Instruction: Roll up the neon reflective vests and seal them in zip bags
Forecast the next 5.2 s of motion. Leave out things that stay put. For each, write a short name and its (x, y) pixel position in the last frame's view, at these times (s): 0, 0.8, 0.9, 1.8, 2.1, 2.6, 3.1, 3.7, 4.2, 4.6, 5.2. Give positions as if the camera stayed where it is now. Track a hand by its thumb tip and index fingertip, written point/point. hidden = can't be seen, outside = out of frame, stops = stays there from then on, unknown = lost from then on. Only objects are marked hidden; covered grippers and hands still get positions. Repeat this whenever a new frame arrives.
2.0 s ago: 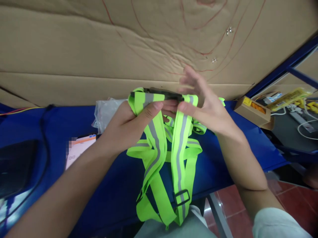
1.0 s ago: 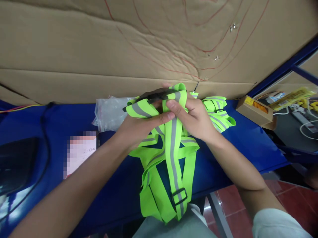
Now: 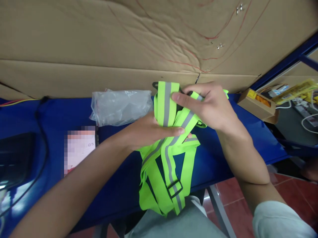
neon reflective vest: (169, 142) (170, 146) (170, 145) (177, 129) (173, 126) (163, 128) (178, 129) (167, 122) (179, 123) (177, 122) (164, 121)
left hand: (190, 132)/(191, 124) (183, 129)/(182, 122) (182, 129)/(183, 121) (194, 138)/(200, 150) (183, 135)/(184, 144) (183, 139)/(188, 147) (192, 152)/(203, 157) (186, 156)/(194, 140) (195, 152)/(201, 147) (184, 152)/(187, 152) (181, 134)/(177, 138)
right hand: (169, 93)/(181, 109) (157, 122)/(156, 104) (160, 115)/(160, 102) (190, 80)/(178, 107) (182, 80)/(175, 112) (157, 123)/(161, 123) (177, 110)/(181, 113) (154, 132)/(162, 117) (172, 98)/(177, 105) (175, 95)/(175, 99) unknown

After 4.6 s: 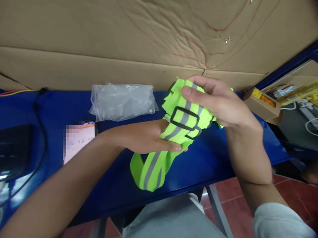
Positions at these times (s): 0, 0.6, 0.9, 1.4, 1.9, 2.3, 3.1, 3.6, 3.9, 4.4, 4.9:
neon reflective vest: (181, 119) (167, 118) (177, 121) (196, 79) (188, 83) (186, 93) (182, 104) (172, 105) (180, 97) (176, 98) (193, 109)
left hand: (187, 151)/(190, 150) (184, 132)/(180, 135) (194, 131)/(197, 128) (186, 113)/(178, 97) (180, 116)/(176, 107) (200, 134)/(195, 124) (187, 132)/(183, 138) (187, 134)/(187, 129) (187, 125)/(176, 130) (193, 119)/(158, 122) (174, 99)/(169, 101)

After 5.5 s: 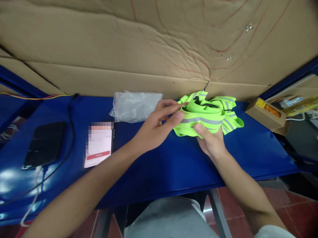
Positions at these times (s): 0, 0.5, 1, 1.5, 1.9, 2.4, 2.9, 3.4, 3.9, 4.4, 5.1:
neon reflective vest: (200, 119) (198, 130) (187, 139) (186, 137) (186, 136) (186, 146) (186, 143) (183, 140) (176, 138) (160, 147) (167, 162)
clear zip bag: (137, 106) (115, 89) (145, 118) (144, 118) (148, 121) (156, 135) (160, 135) (157, 136) (159, 136) (158, 145) (165, 168)
clear zip bag: hidden hidden (141, 115) (135, 111) (133, 112) (133, 121) (137, 133) stops
left hand: (185, 114)/(186, 104) (124, 111)/(118, 111) (160, 156)/(178, 144) (164, 148)/(175, 115) (162, 139)/(173, 113) (177, 159)/(181, 126) (179, 144)/(186, 128) (180, 146)/(184, 128) (187, 139)/(188, 119) (205, 167)/(210, 123) (174, 137)/(179, 141)
right hand: (194, 124)/(192, 108) (191, 142)/(196, 120) (183, 141)/(180, 129) (184, 134)/(181, 126) (186, 132)/(181, 123) (184, 151)/(179, 140) (178, 146)/(186, 134) (181, 140)/(182, 130) (184, 136)/(183, 138) (196, 148)/(181, 147) (182, 160)/(168, 142)

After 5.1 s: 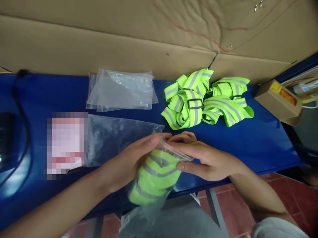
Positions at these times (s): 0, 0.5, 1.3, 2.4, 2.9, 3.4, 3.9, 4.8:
neon reflective vest: (155, 175) (153, 170) (154, 171) (146, 167) (144, 167) (145, 170) (147, 162) (149, 168)
clear zip bag: (154, 178) (153, 167) (154, 168) (147, 164) (145, 165) (145, 166) (147, 160) (149, 166)
left hand: (166, 140)/(174, 139) (158, 141)/(164, 135) (161, 144)/(166, 141) (159, 140)/(158, 143) (153, 137)/(154, 142) (150, 134)/(160, 140) (142, 128)/(150, 130) (148, 136)/(156, 134)
right hand: (177, 169)/(157, 147) (180, 161)/(178, 149) (181, 162)/(174, 135) (183, 156)/(182, 147) (173, 166)/(167, 158) (180, 160)/(171, 150) (182, 146)/(179, 141) (180, 164)/(180, 158)

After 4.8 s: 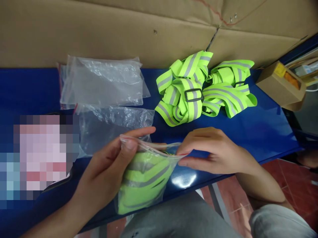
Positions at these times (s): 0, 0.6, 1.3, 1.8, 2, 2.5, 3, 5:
neon reflective vest: (144, 178) (147, 171) (149, 178) (152, 181) (153, 183) (157, 184) (160, 189) (9, 80)
clear zip bag: (145, 176) (147, 168) (149, 175) (153, 177) (154, 179) (157, 180) (160, 186) (12, 77)
left hand: (141, 140)/(150, 134) (131, 131)/(143, 135) (137, 135)/(150, 137) (145, 138)/(158, 138) (147, 139)/(160, 142) (154, 143)/(158, 147) (156, 149)/(165, 155) unknown
right hand: (182, 170)/(181, 162) (178, 143)/(176, 138) (173, 149)/(178, 149) (172, 152)/(177, 152) (170, 155)/(174, 156) (172, 154)/(174, 155) (170, 158)/(173, 157) (192, 125)/(181, 120)

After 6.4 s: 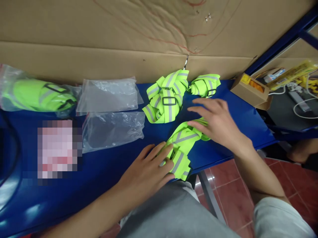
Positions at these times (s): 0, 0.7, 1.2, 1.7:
neon reflective vest: (185, 142) (174, 152) (179, 148) (179, 146)
left hand: (171, 174)/(169, 166) (152, 190)/(163, 179) (138, 200)/(156, 191) (118, 207)/(136, 204)
right hand: (189, 126)/(189, 115) (182, 146)/(175, 131) (196, 132)/(191, 120) (202, 123)/(198, 112)

